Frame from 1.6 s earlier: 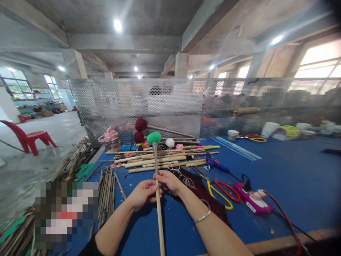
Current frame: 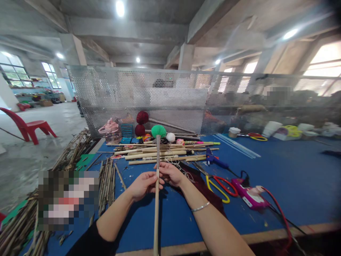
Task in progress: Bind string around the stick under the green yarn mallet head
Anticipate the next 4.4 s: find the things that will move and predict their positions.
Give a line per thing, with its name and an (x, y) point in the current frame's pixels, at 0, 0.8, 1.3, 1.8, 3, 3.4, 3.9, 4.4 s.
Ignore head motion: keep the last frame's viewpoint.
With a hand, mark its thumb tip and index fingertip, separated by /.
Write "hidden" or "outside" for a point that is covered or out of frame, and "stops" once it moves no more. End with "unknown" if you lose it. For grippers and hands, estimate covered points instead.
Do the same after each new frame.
left hand: (159, 176)/(161, 177) (160, 179)/(153, 180) (161, 179)/(155, 181) (160, 178)/(156, 180) (158, 173)/(161, 177) (159, 178)/(157, 180) (159, 176)/(155, 180) (159, 177)/(154, 181)
right hand: (159, 169)/(156, 168) (155, 171)/(155, 171) (152, 169)/(157, 173) (154, 169)/(156, 172) (156, 166)/(155, 168) (153, 169)/(156, 172) (151, 171)/(155, 173) (151, 172)/(155, 173)

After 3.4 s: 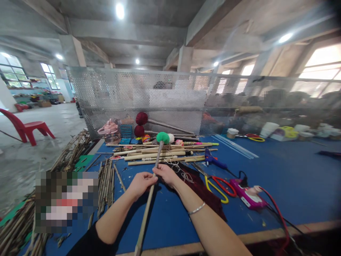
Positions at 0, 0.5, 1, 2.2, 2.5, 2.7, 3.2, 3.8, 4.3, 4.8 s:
bamboo mallet with green yarn head: (153, 182) (152, 182) (152, 182) (152, 182) (152, 182) (152, 183) (153, 183) (153, 182) (146, 180) (145, 179)
thin grey string: (183, 174) (182, 174) (182, 174) (183, 175) (182, 175) (183, 175) (183, 175) (183, 175) (178, 195) (182, 186)
left hand: (158, 178)/(156, 181) (158, 177)/(155, 180) (158, 178)/(153, 181) (155, 173)/(156, 178) (157, 174)/(153, 179) (156, 173)/(155, 179) (156, 174)/(156, 180) (155, 174)/(154, 178) (150, 168)/(149, 173) (148, 168)/(147, 173)
right hand: (152, 169)/(155, 172) (150, 172)/(154, 173) (150, 172)/(154, 174) (153, 172)/(152, 173) (152, 171)/(153, 173) (152, 171)/(154, 174) (152, 170)/(154, 174) (149, 170)/(154, 173) (158, 153)/(160, 150) (169, 128)/(169, 128)

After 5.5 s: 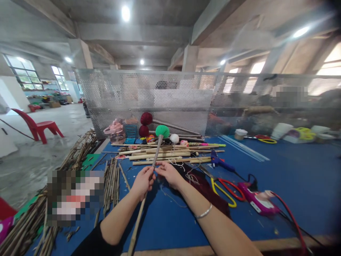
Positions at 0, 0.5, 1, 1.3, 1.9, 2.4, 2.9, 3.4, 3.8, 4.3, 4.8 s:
bamboo mallet with green yarn head: (150, 178) (143, 174) (146, 178) (145, 178) (141, 173) (151, 180) (151, 180) (152, 182) (148, 178) (153, 179) (152, 181)
thin grey string: (176, 193) (185, 186) (185, 182) (170, 177) (168, 170) (170, 186) (169, 187) (168, 188) (168, 177) (171, 185) (172, 184)
left hand: (155, 166)/(154, 171) (148, 162)/(149, 163) (153, 164)/(154, 165) (152, 164)/(154, 166) (149, 162)/(149, 162) (161, 171)/(161, 172) (158, 174)/(161, 169) (158, 176)/(161, 170) (155, 172)/(153, 167) (158, 167)/(159, 169) (158, 168)/(159, 169)
right hand: (154, 169)/(154, 166) (175, 171)/(176, 173) (202, 192)/(203, 200) (171, 170)/(175, 154) (165, 161)/(165, 161) (162, 173)/(157, 167) (158, 174)/(156, 171) (156, 173)/(155, 172) (159, 170)/(158, 174) (161, 167)/(161, 171) (161, 168)/(163, 171)

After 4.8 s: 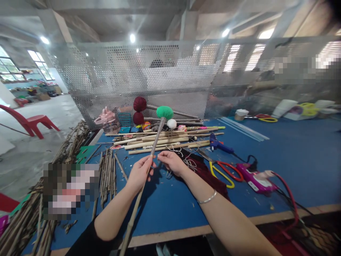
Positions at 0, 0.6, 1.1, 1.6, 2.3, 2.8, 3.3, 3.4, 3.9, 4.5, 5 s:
bamboo mallet with green yarn head: (148, 171) (151, 172) (154, 172) (158, 172) (158, 174) (156, 176) (157, 175) (157, 174) (157, 173) stops
left hand: (153, 157)/(155, 158) (155, 159)/(158, 160) (157, 160)/(162, 166) (159, 162)/(159, 168) (162, 168)/(156, 172) (162, 168)/(157, 171) (160, 163)/(159, 169) (162, 166)/(156, 171) (163, 169)/(156, 172) (160, 163)/(159, 169) (162, 167)/(159, 172)
right hand: (158, 156)/(159, 159) (158, 155)/(159, 158) (157, 159)/(157, 160) (155, 159)/(157, 162) (154, 161)/(158, 163) (155, 165)/(159, 165) (155, 161)/(158, 164) stops

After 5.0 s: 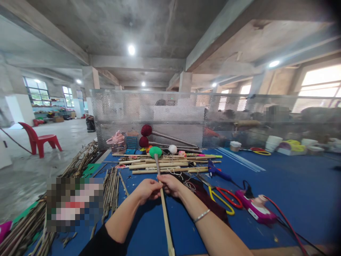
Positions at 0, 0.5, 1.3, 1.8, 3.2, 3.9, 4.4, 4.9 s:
thin grey string: (171, 191) (171, 190) (173, 189) (172, 191) (177, 183) stops

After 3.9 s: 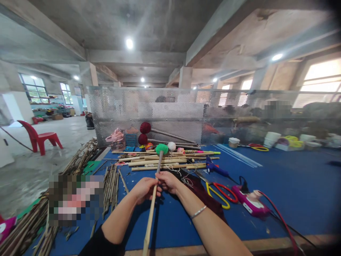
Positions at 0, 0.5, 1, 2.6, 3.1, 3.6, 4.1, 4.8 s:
bamboo mallet with green yarn head: (156, 186) (155, 187) (157, 187) (136, 180) (138, 174) (133, 173) (133, 175) (133, 171)
thin grey string: (175, 179) (177, 178) (176, 178) (168, 199) (180, 194) (184, 197) (188, 200) (152, 153)
left hand: (160, 180)/(159, 185) (158, 178)/(159, 184) (160, 179)/(158, 185) (137, 163)/(140, 164) (140, 162)/(144, 164) (134, 160)/(138, 160) stops
right hand: (155, 174)/(158, 179) (156, 174)/(158, 178) (155, 174)/(156, 178) outside/(214, 216) (148, 131)/(148, 125) unknown

